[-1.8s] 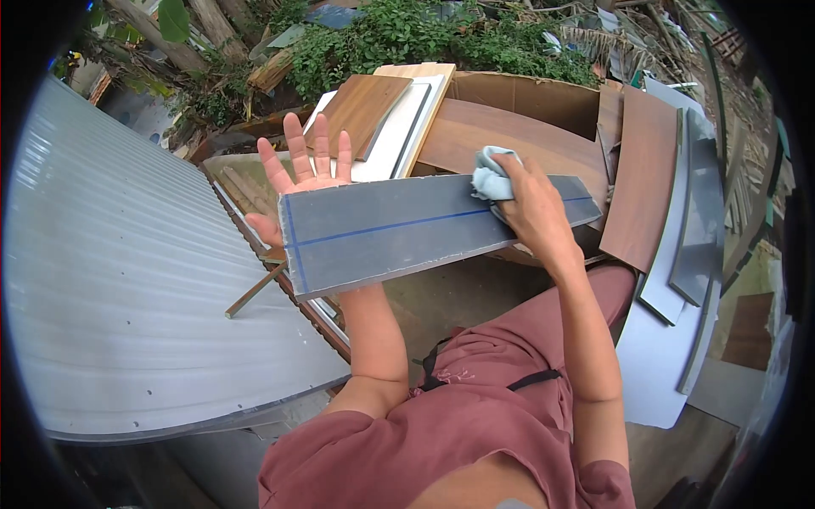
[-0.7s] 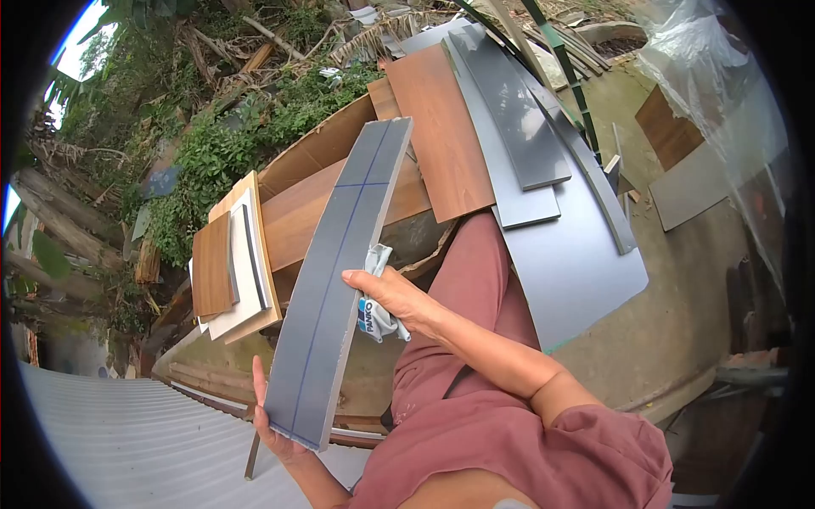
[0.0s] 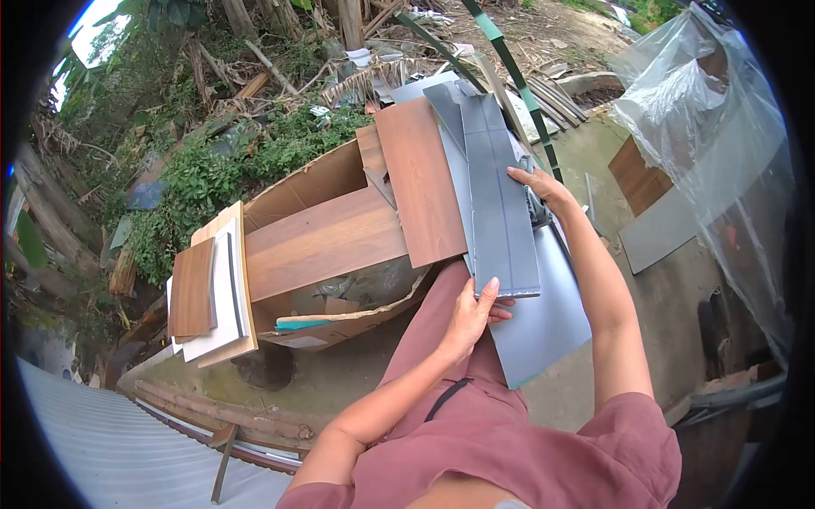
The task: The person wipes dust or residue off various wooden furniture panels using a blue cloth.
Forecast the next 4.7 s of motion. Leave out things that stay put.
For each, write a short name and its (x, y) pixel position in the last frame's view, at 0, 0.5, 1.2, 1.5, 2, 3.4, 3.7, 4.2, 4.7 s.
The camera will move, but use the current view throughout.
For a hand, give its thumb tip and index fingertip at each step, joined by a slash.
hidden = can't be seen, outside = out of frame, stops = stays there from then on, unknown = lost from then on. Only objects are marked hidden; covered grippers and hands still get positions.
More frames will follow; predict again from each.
light blue cloth: (537, 207) (540, 199) (547, 216) (544, 217) (517, 248) (503, 272) (391, 276) (362, 307) (371, 304)
long grey panel with blue lines: (498, 193) (507, 196) (483, 204) (479, 206) (471, 210) (484, 162) stops
glossy dark grey panel: (444, 104) (429, 115) (497, 157) (501, 158) (419, 134) (445, 171) (441, 177) stops
left hand: (494, 278)/(497, 283) (518, 289)/(517, 305) (478, 276)/(457, 258) (467, 278)/(450, 258) (450, 282)/(436, 265) (458, 220)/(427, 202) (298, 309)/(283, 304) (191, 338)/(203, 342) (188, 322)/(195, 329)
right hand: (510, 169)/(510, 179) (511, 172)/(532, 180) (540, 193)/(556, 183) (535, 195)/(554, 193) (511, 228)/(523, 229) (507, 257)/(507, 244) (399, 270)/(397, 256) (366, 297)/(357, 295) (374, 293)/(366, 288)

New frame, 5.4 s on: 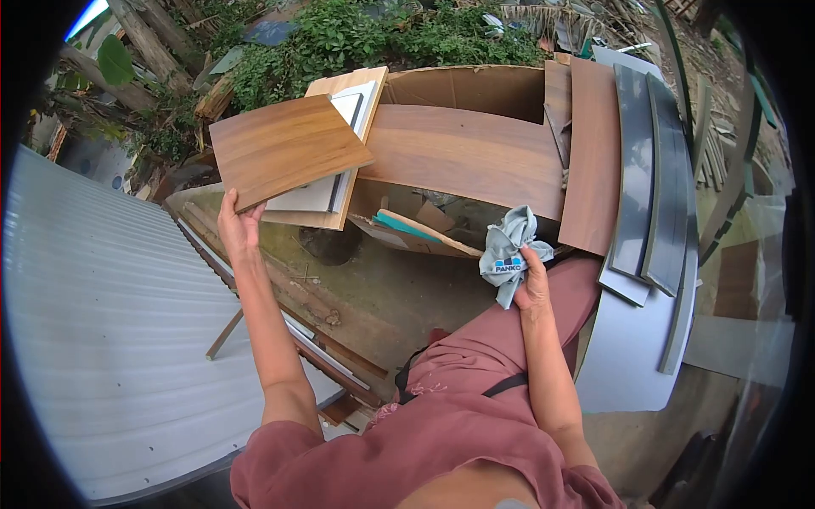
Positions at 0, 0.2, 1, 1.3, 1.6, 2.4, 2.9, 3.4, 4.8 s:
light blue cloth: (512, 253) (511, 253) (475, 186) (339, 170) (471, 164) (564, 229) (551, 197) (409, 219) hidden
square brown wood-grain panel: (287, 149) (350, 162) (413, 186) (427, 177) (415, 198) (465, 205) (440, 233) (444, 250) (674, 187)
left hand: (233, 189)/(239, 184) (260, 197)/(271, 190) (344, 221)/(353, 209) (355, 228)/(357, 208) (351, 241)/(352, 221) (354, 217)/(337, 204) (365, 260)/(383, 247) (383, 266)/(401, 250) (658, 163)/(657, 158)
right hand: (522, 244)/(514, 235) (523, 244)/(513, 234) (471, 206)/(480, 174) (372, 185)/(359, 146) (474, 181)/(479, 154) (545, 204)/(537, 195) (540, 193)/(543, 182) (423, 237)/(402, 206) (496, 271)/(499, 252)

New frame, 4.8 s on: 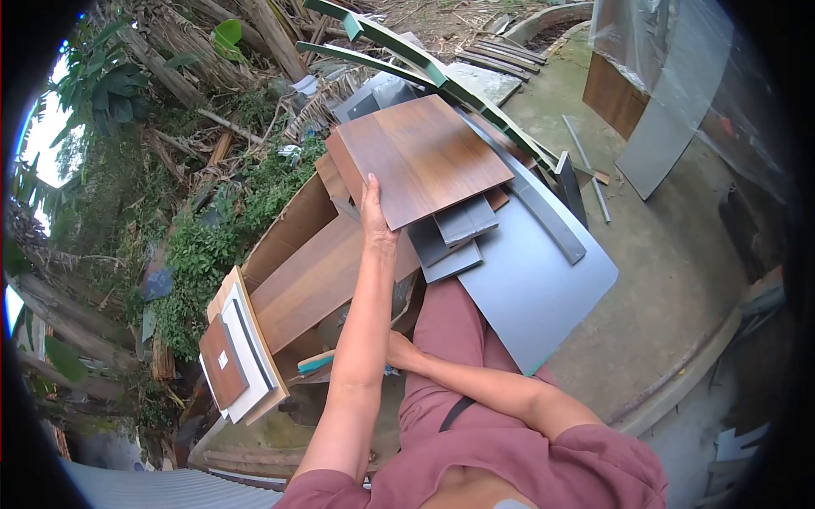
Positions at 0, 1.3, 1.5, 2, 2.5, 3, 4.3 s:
reddish notched wood panel with white sticker: (223, 361) (223, 361) (223, 361) (223, 361) (222, 365) (223, 365) (237, 338)
left hand: (369, 174)/(380, 164) (255, 411)/(262, 408) (242, 419)/(249, 417) (224, 368)/(211, 381) (222, 365)/(212, 381) (223, 365)/(213, 381) (248, 349)/(231, 368)
right hand: (368, 344)/(363, 331) (379, 313)/(371, 317) (377, 314)/(367, 317) (373, 315)/(365, 318) stops

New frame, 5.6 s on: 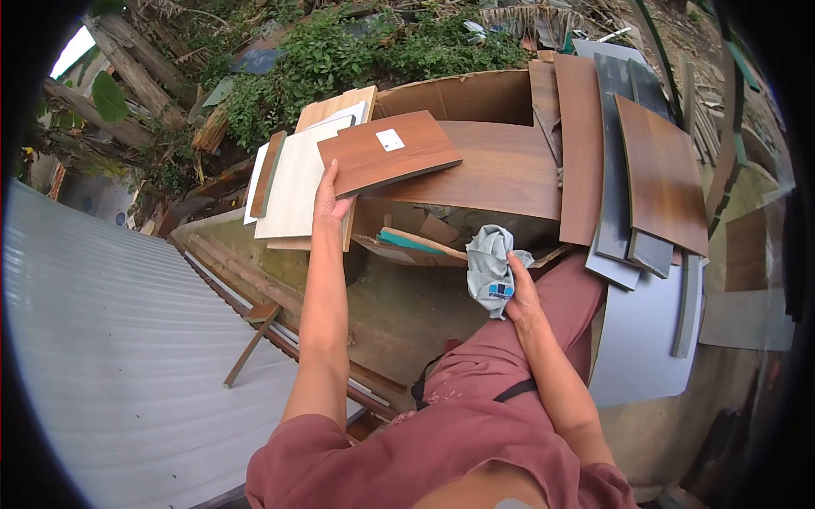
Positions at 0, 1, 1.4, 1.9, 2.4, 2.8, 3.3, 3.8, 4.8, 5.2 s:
light blue cloth: (492, 267) (492, 184) (456, 177) (444, 255) (463, 202) (406, 201) (411, 224) (550, 191) (459, 267) (466, 278)
reddish notched wood panel with white sticker: (388, 153) (436, 223) (444, 229) (453, 231) (432, 212) (477, 176) (441, 211) (432, 220) (643, 142) (669, 176)
left hand: (337, 162)/(343, 158) (394, 239)/(390, 217) (399, 250)/(393, 227) (395, 245)/(392, 224) (411, 227)/(411, 179) (419, 237)/(410, 220) (364, 251)/(381, 229) (352, 261)/(371, 240) (637, 153)/(629, 149) (645, 192)/(646, 214)
right hand: (510, 251)/(491, 248) (488, 206)/(493, 178) (461, 204)/(466, 174) (458, 273)/(453, 246) (472, 223)/(461, 187) (418, 237)/(425, 189) (424, 260)/(426, 223) (539, 201)/(555, 182) (468, 272)/(462, 260) (470, 284)/(465, 264)

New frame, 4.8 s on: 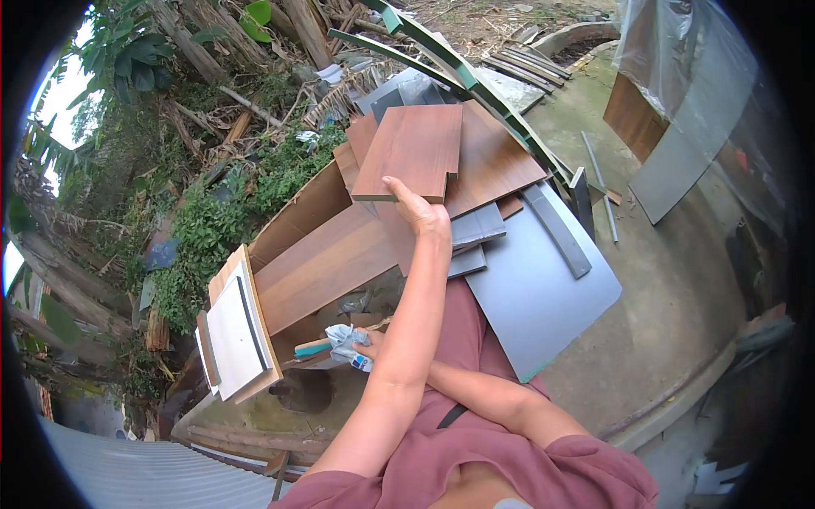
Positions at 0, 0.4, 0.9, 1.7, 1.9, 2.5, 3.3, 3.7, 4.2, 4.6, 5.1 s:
light blue cloth: (346, 345) (349, 350) (351, 352) (351, 341) (351, 340) (345, 337) (339, 333) (345, 330) (341, 293) (323, 273) (339, 274)
reddish notched wood panel with white sticker: (410, 153) (450, 155) (458, 162) stops
narrow brown wood strip: (208, 349) (208, 349) (208, 349) (208, 349) (208, 349) (208, 349) (202, 350) (220, 337) (284, 307) stops
left hand: (381, 178)/(394, 172) (410, 197)/(443, 204) (331, 291)/(369, 274) (255, 394)/(269, 387) (247, 383)/(263, 382) (221, 379)/(207, 393) (212, 367)/(194, 378) (202, 361)/(186, 368) (269, 332)/(231, 317) (285, 339)/(242, 320) (264, 328)/(260, 321)
right hand: (352, 345)/(349, 339) (351, 352)/(345, 340) (350, 356)/(347, 350) (349, 332)/(349, 331) (350, 330)/(350, 329) (348, 325)/(345, 329) (342, 323)/(341, 327) (351, 317)/(348, 322) (342, 297)/(342, 289) (336, 286)/(324, 267) (346, 282)/(339, 261)

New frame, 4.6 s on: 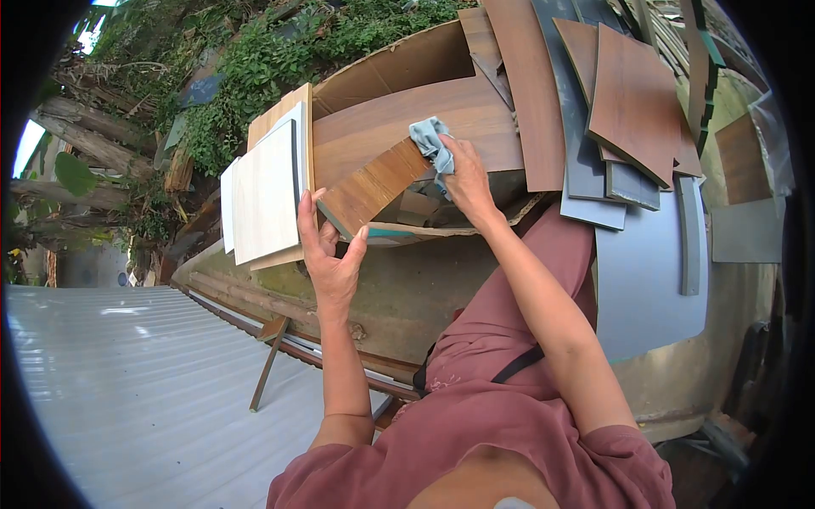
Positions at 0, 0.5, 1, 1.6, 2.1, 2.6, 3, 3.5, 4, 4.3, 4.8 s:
light blue cloth: (432, 146) (449, 154) (412, 148) (424, 158) (343, 220) (462, 153) (343, 229) (473, 160) (461, 213) (449, 203) (447, 201)
narrow brown wood strip: (376, 185) (375, 177) (378, 199) (378, 202) (412, 188) (385, 198) (440, 185) (402, 217) (552, 79) (627, 68) (657, 93)
left hand: (366, 230)/(304, 189) (337, 207)/(328, 192) (358, 229)/(347, 209) (346, 233)/(319, 208) (345, 234)/(315, 203) (335, 218)/(333, 203) (376, 234)/(361, 219) (360, 248)/(351, 227) (462, 115)/(473, 100) (590, 71)/(592, 71) (613, 110)/(619, 150)
right hand: (443, 169)/(437, 140) (456, 167)/(455, 138) (436, 166)/(422, 138) (442, 179)/(426, 151) (383, 234)/(354, 206) (476, 170)/(468, 143) (380, 244)/(345, 220) (478, 188)/(489, 160) (460, 213)/(463, 186) (493, 229)/(493, 201) (559, 205)/(567, 181)

